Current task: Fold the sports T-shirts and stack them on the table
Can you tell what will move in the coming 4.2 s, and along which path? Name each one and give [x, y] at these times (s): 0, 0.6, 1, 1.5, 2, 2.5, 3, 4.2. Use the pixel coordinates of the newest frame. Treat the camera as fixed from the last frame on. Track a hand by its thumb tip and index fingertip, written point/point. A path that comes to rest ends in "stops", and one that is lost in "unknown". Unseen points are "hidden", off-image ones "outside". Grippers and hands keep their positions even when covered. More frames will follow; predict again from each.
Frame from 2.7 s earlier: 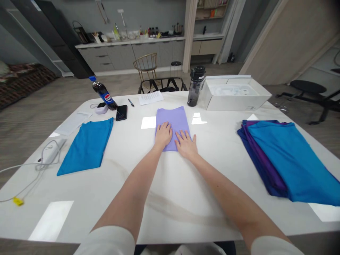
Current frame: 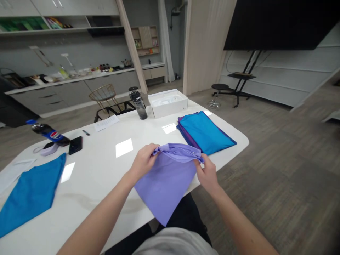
lavender T-shirt: [168, 177] [205, 132] [206, 129] stops
bright blue T-shirt with white logos: [31, 191] [31, 191] [31, 191] [31, 191] [31, 192] [56, 185] [93, 190] [126, 182]
left hand: [157, 151]/[160, 151] [180, 117]/[175, 114] [154, 144]/[156, 139] [59, 180]/[59, 175] [37, 184]/[39, 185] [77, 197]/[81, 199] [88, 174]/[78, 173] unknown
right hand: [196, 158]/[193, 157] [203, 107]/[206, 102] [167, 133]/[166, 131] [97, 165]/[100, 162] [86, 169]/[93, 165] [86, 172]/[90, 165] [109, 192]/[114, 190] [131, 166]/[133, 166]

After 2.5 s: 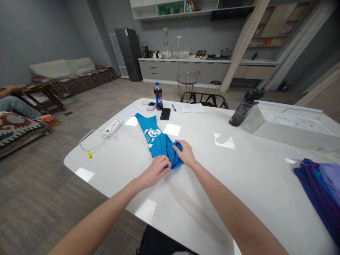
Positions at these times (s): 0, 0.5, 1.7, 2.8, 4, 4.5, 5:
bright blue T-shirt with white logos: [158, 143] [172, 166] [206, 189] [191, 182] [192, 176] [196, 175] [197, 173]
left hand: [171, 168]/[171, 171] [172, 148]/[166, 141] unknown
right hand: [174, 146]/[175, 141] [187, 182]/[188, 183] [219, 177]/[218, 177] [195, 150]/[196, 145] [223, 153]/[228, 147] [262, 155]/[268, 155] [237, 146]/[237, 147]

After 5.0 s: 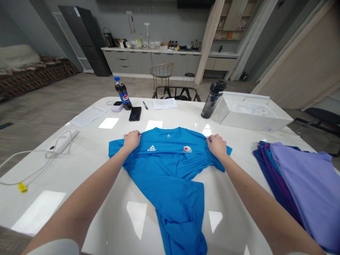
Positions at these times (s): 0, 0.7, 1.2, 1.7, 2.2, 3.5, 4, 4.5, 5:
bright blue T-shirt with white logos: [173, 174] [181, 161] [183, 153] [180, 159] [170, 163] [176, 180] [180, 181] stops
left hand: [140, 134]/[140, 135] [153, 117]/[153, 116] [198, 166]/[196, 158] [177, 196]/[184, 199] [152, 225]/[154, 214] outside [178, 178]/[177, 164] [144, 136]/[140, 131] [160, 133]/[156, 126]
right hand: [208, 138]/[209, 139] [214, 123]/[215, 123] [203, 157]/[205, 156] [204, 206]/[204, 205] [200, 207]/[197, 200] [245, 250]/[248, 248] [205, 179]/[204, 171] [217, 141]/[221, 136] [214, 134]/[220, 130]

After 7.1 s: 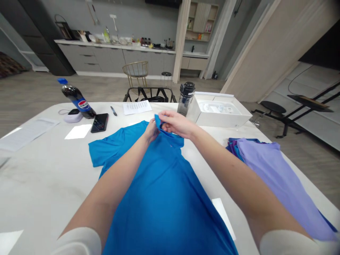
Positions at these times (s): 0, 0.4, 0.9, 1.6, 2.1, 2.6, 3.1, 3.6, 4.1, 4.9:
bright blue T-shirt with white logos: [162, 184] [152, 186] [152, 180] [154, 182] [155, 183] [153, 181] [151, 181] [148, 185] [150, 202] [149, 217]
right hand: [159, 117]/[161, 120] [164, 129]/[160, 123] [164, 123]/[163, 123] [168, 124]/[168, 126] [177, 122]/[176, 123] [165, 120]/[170, 125] [170, 118]/[175, 121] [164, 138]/[165, 132] [174, 181]/[176, 176] outside

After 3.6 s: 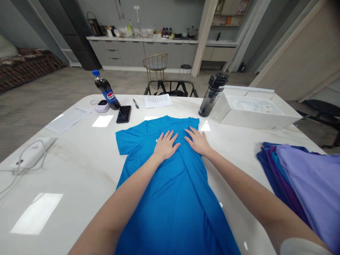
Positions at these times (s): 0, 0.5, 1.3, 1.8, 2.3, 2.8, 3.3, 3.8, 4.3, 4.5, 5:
bright blue T-shirt with white logos: [167, 181] [169, 198] [171, 219] [158, 210] [155, 226] [157, 216] [160, 206] [164, 195] [166, 177] [164, 179] [165, 182]
left hand: [180, 143]/[179, 134] [182, 153]/[185, 148] [194, 189]/[199, 186] outside outside outside outside/[188, 243] [173, 134]/[171, 130] [170, 127]/[169, 128] [166, 122]/[164, 122] [156, 124]/[158, 121]
right hand: [186, 135]/[186, 128] [197, 182]/[199, 177] outside outside outside outside outside/[202, 242] [202, 156]/[199, 154] [193, 120]/[193, 121] [194, 115]/[193, 116] [184, 124]/[186, 120]

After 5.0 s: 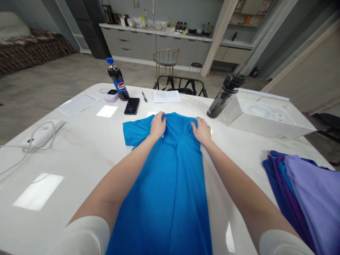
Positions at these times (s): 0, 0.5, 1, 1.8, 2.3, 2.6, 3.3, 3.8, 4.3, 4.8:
bright blue T-shirt with white logos: [167, 177] [167, 179] [164, 176] [158, 171] [171, 177] [172, 174] [175, 170] [174, 183] [173, 200] [172, 203]
left hand: [164, 120]/[166, 116] [182, 145]/[183, 136] [131, 125]/[126, 122] [130, 120]/[126, 122] [188, 121]/[187, 119] [174, 121]/[175, 119] [169, 112]/[169, 113] [177, 143]/[178, 136] [164, 166]/[162, 160] [115, 248]/[113, 248]
right hand: [192, 122]/[194, 119] [190, 128]/[193, 122] [192, 127]/[194, 122] [154, 115]/[153, 115] [194, 117]/[193, 117] [192, 134]/[196, 135] [203, 125]/[204, 127] [186, 147]/[187, 139] [186, 158]/[187, 149] [151, 206]/[147, 203]

